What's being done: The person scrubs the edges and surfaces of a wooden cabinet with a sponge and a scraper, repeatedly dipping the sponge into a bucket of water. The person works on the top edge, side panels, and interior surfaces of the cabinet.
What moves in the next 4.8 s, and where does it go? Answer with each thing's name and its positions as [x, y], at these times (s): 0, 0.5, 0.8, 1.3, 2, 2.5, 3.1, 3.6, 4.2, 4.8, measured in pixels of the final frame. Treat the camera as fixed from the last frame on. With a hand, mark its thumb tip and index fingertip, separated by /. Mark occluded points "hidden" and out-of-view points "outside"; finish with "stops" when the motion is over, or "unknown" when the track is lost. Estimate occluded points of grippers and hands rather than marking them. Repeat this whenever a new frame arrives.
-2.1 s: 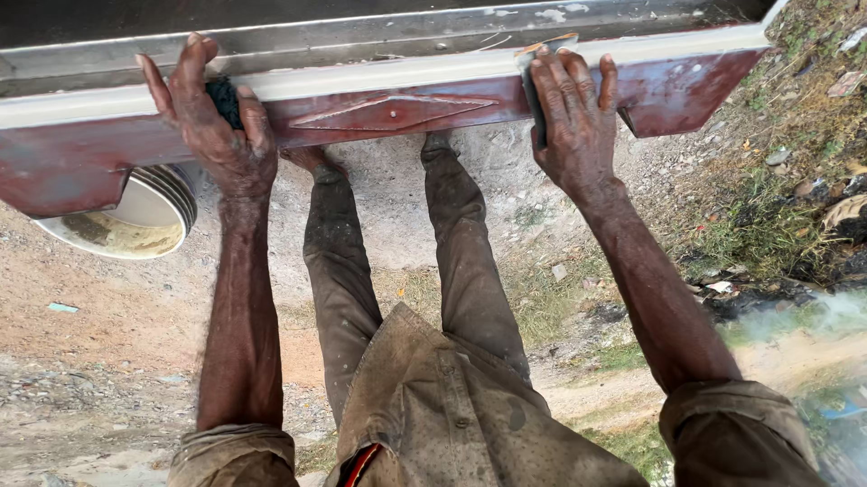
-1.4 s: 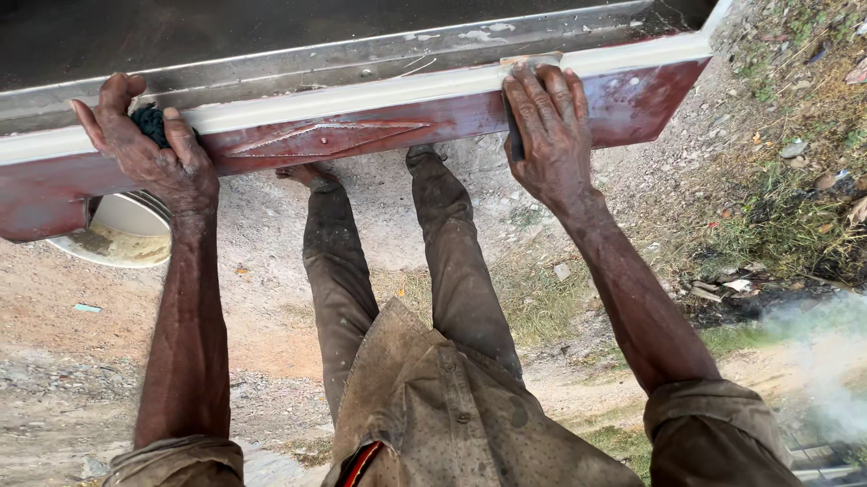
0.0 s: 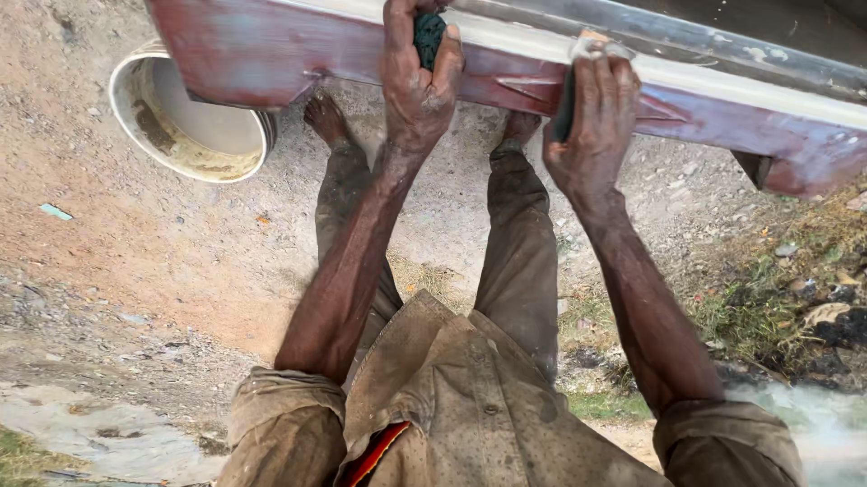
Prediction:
dark green sponge: [428, 38] [275, 153] [327, 155] [307, 187] [361, 138] [463, 65] outside [582, 81] [835, 172] [566, 179]
flat black scraper pad: [580, 84] [487, 21] [409, 1] [276, 37] [380, 126] [399, 176] [414, 180] [379, 188] [494, 182] [565, 237]
left hand: [448, 38]/outside [271, 137]/[239, 120] [320, 135]/[322, 139] [308, 168]/[299, 166] [367, 139]/[352, 128] [497, 92]/[468, 37] [461, 42]/outside [630, 126]/[668, 72] [846, 215]/outside [594, 181]/[594, 153]
right hand: [567, 117]/[599, 62] [480, 51]/outside [431, 24]/outside [305, 49]/[273, 16] [372, 139]/[371, 131] [400, 177]/[395, 165] [415, 187]/[416, 181] [387, 202]/[378, 188] [495, 188]/[497, 172] [571, 250]/[568, 225]

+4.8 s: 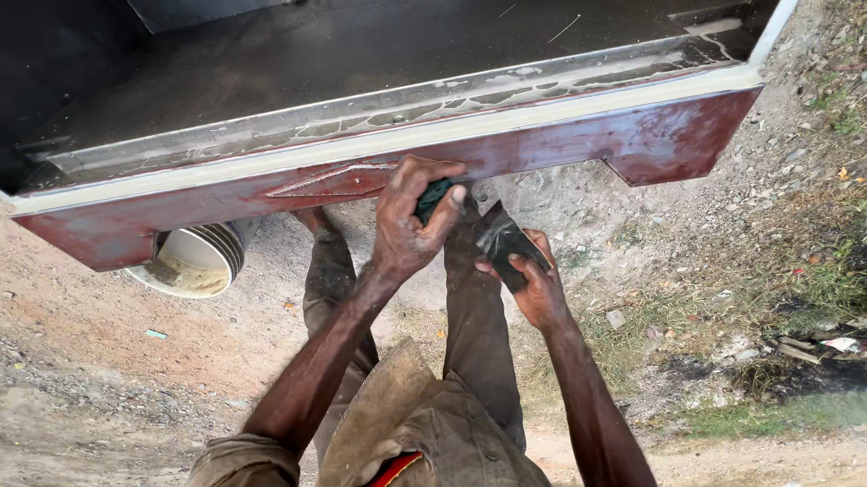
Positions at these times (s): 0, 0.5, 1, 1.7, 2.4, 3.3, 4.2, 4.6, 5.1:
dark green sponge: [436, 200] [377, 186] [375, 182] [179, 294] [205, 199] [206, 198] [224, 187] stops
flat black scraper pad: [508, 246] [559, 144] [713, 106] [397, 143] [210, 175] [165, 163] [192, 148] [169, 163] [213, 130]
left hand: [461, 195]/[454, 171] [405, 193]/[400, 183] [419, 188]/[401, 172] [187, 278]/[169, 274] [202, 190]/[187, 184] [205, 189]/[182, 188] [224, 180]/[202, 178] stops
right hand: [513, 257]/[512, 234] [530, 174]/[568, 107] [632, 137]/[688, 72] [391, 184]/[413, 130] [214, 201]/[205, 149] [194, 174]/[161, 176] [220, 155]/[187, 166] [196, 168]/[172, 180] [248, 136]/[213, 146]

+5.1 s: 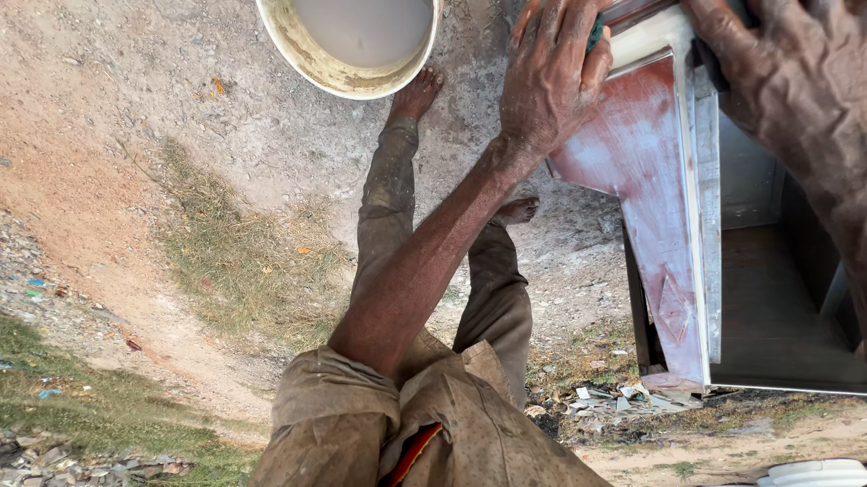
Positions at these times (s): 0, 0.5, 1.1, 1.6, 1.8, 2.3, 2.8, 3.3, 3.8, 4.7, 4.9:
dark green sponge: [595, 32] [607, 30] [605, 21] [596, 43] [602, 46] [594, 40] [602, 31] [586, 9] [588, 7] outside outside
flat black scraper pad: [721, 38] [727, 31] [719, 43] [744, 146] [681, 78] [677, 111] [693, 124] [649, 76] [648, 90] [615, 17] [678, 245]
left hand: [606, 46]/[605, 2] [606, 43]/outside [607, 38]/outside [605, 44]/[614, 6] [607, 44]/[617, 6] [615, 28]/outside [619, 37]/outside [603, 9]/outside [608, 4]/outside outside outside
right hand: [709, 100]/[700, 49] [719, 96]/[699, 40] [704, 96]/[686, 44] [711, 186]/[742, 144] [626, 121]/[674, 81] [643, 123]/[690, 78] [651, 135]/[711, 98] [609, 123]/[665, 88] [602, 115]/[652, 79] [535, 88]/[626, 28] [649, 245]/[712, 226]

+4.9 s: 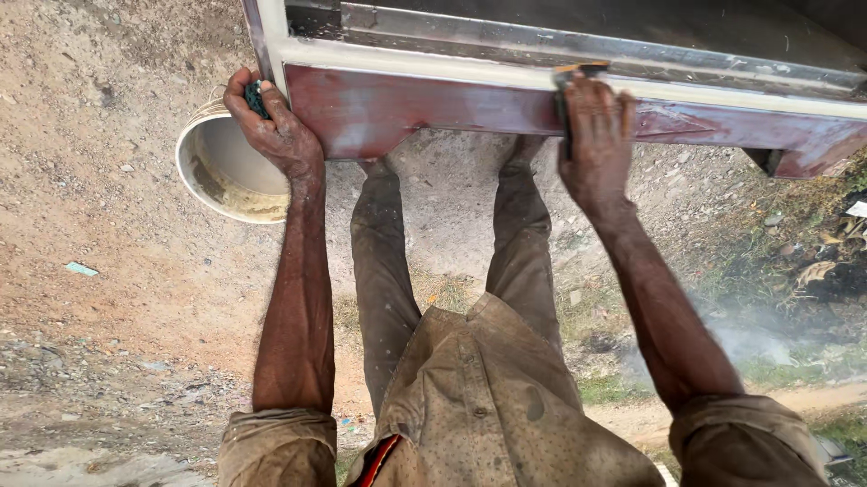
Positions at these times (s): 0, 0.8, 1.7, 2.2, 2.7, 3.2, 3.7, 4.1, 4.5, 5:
dark green sponge: [256, 99] [231, 119] [584, 191] [572, 168] [576, 183] [569, 179] [565, 179] [564, 178] [555, 167] [483, 168]
flat black scraper pad: [576, 101] [650, 83] [514, 122] [609, 158] [684, 186] [672, 189] [660, 193] [681, 201] [743, 194] [728, 148]
left hand: [261, 92]/[247, 77] [236, 104]/[216, 89] [582, 196]/[595, 172] [582, 197]/[603, 189] [584, 198]/[606, 191] [574, 201]/[596, 193] [569, 203]/[596, 192] [572, 198]/[593, 191] [565, 189]/[587, 183] [491, 183]/[508, 171]
right hand: [564, 121]/[573, 67] [624, 94]/[633, 61] [524, 172]/[540, 131] [728, 203]/[769, 180] [679, 209]/[708, 190] [720, 214]/[761, 191] [667, 206]/[686, 191] [685, 213]/[717, 193] [718, 200]/[743, 176] [689, 159]/[723, 130]

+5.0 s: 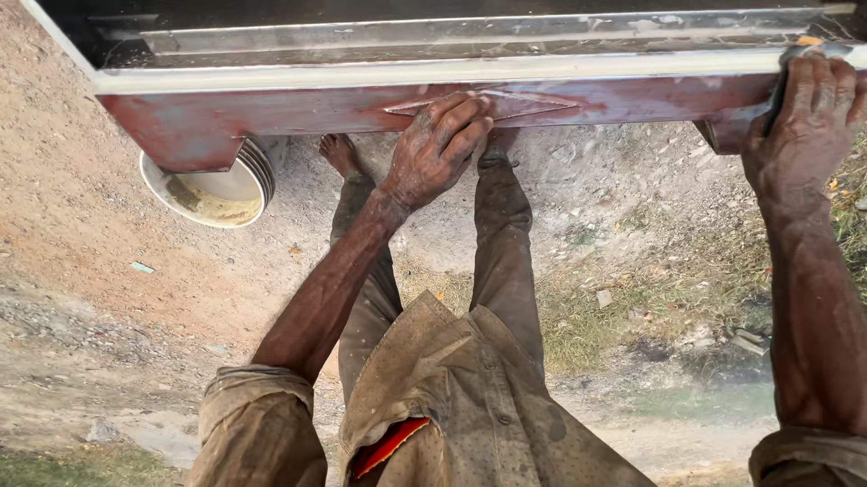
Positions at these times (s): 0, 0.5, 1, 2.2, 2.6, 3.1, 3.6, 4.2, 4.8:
dark green sponge: [461, 124] [76, 133] [227, 70] [163, 117] [196, 108] [236, 97] [330, 165] [395, 185] [323, 199]
flat black scraper pad: [797, 74] [455, 50] [292, 46] [251, 79] [719, 39] [857, 41] [304, 80] [392, 174] [363, 209]
left hand: [477, 142]/[482, 122] [93, 124]/[58, 107] [225, 62]/[214, 53] [184, 104]/[172, 99] [235, 85]/[224, 80] [241, 84]/[222, 76] [317, 154]/[313, 146] [394, 179]/[389, 182] [329, 209]/[323, 185]
right hand: [740, 96]/[787, 53] [443, 85]/[452, 29] [302, 94]/[283, 34] [272, 128]/[240, 69] [696, 90]/[728, 21] [847, 58]/[855, 19] [316, 90]/[284, 64] [381, 175]/[384, 175] [362, 211]/[360, 199]

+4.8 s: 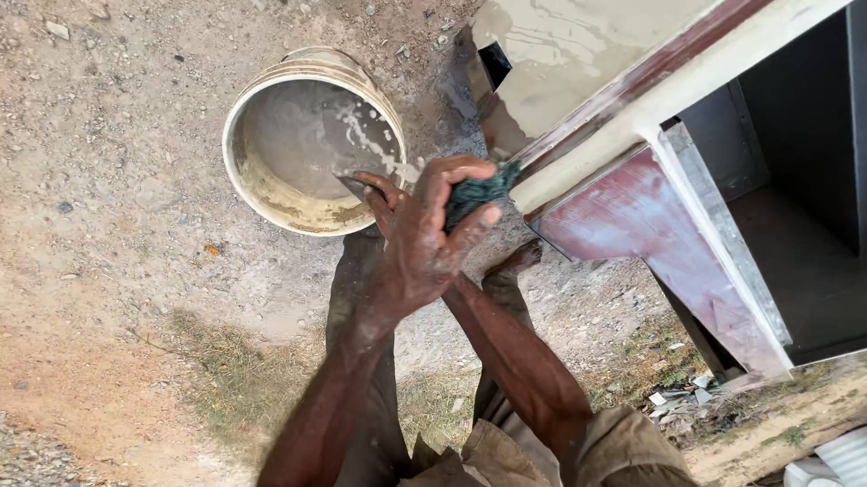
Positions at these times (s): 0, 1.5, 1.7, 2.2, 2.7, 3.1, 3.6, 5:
dark green sponge: [477, 193] [690, 281] [699, 292] [676, 309] [675, 252] [669, 244] [494, 12] [149, 50]
flat black scraper pad: [360, 188] [427, 195] [459, 203] [428, 190] [456, 193] [425, 182] [384, 174] [415, 210]
white plastic bucket: [314, 152] [314, 152] [314, 152] [314, 152] [314, 152] [314, 152] [314, 152] [305, 67]
left hand: [493, 217]/[482, 175] [686, 319]/[725, 303] [691, 318]/[729, 316] [647, 319]/[690, 326] [661, 282]/[696, 293] [646, 287]/[681, 281] [469, 38]/[520, 4] [146, 17]/[147, 8]
right hand: [364, 192]/[359, 173] [429, 215]/[429, 193] [459, 218]/[460, 199] [428, 205]/[429, 187] [460, 204]/[457, 188] [432, 190]/[429, 175] [397, 184]/[390, 170] [419, 207]/[428, 201]

